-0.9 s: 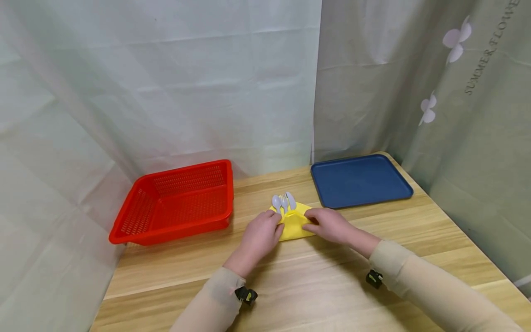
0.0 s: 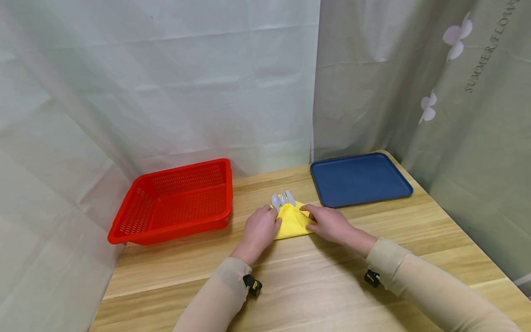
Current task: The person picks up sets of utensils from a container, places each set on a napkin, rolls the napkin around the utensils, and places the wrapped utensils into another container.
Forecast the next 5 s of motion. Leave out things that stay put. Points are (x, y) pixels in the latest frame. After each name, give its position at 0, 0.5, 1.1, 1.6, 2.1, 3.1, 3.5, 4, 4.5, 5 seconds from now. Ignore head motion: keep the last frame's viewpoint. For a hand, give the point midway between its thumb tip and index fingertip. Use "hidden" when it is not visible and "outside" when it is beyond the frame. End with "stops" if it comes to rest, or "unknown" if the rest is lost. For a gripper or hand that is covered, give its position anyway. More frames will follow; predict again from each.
left hand: (270, 219) (269, 219) (273, 220) (284, 242) (287, 245) (291, 242) stops
right hand: (296, 219) (292, 223) (289, 226) (289, 227) (290, 226) (302, 226) (305, 225) (310, 221) (312, 225) (313, 228)

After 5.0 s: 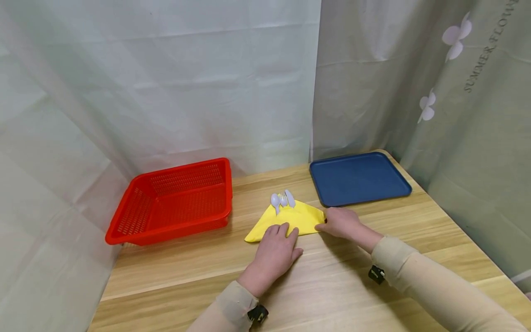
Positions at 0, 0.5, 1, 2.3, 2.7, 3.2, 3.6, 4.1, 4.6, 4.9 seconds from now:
right hand: (313, 227) (311, 227) (309, 231) (300, 225) (294, 226) (290, 227) (289, 227) (284, 228) stops

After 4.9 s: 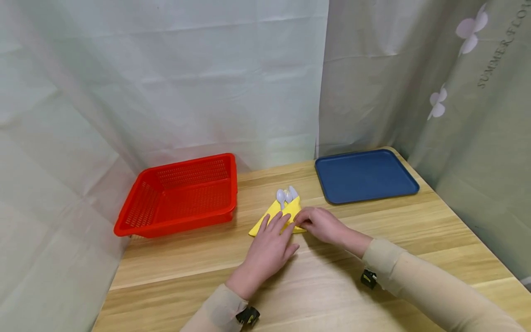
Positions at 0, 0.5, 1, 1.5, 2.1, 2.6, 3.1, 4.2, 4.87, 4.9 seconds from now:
left hand: (288, 235) (287, 242) (287, 243) (287, 243) (285, 240) (279, 240) (274, 234) (254, 228) (259, 232) (260, 232)

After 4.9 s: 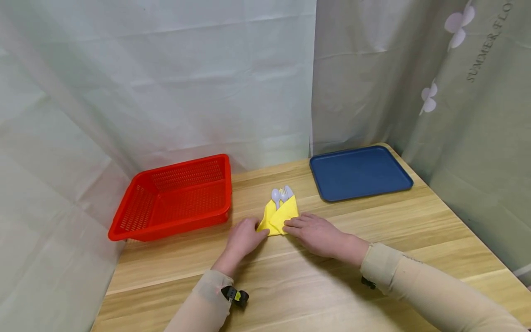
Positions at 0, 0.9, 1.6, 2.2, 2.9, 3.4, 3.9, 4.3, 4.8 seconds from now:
yellow napkin: (279, 217) (284, 216) (287, 213) stops
left hand: (255, 232) (265, 225) (274, 222) (276, 223) (274, 227) (275, 232) (278, 234) (282, 242) (283, 244)
right hand: (282, 233) (286, 232) (287, 231) (288, 234) (289, 236) (301, 233) (288, 228) (292, 225) (293, 227)

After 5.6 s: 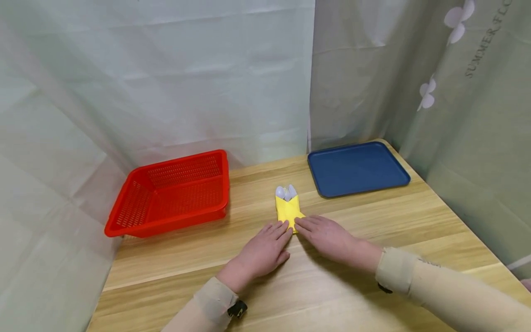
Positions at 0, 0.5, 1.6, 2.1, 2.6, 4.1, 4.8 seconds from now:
left hand: (282, 242) (282, 241) (282, 225) (266, 225) (274, 222) (280, 222) (282, 219)

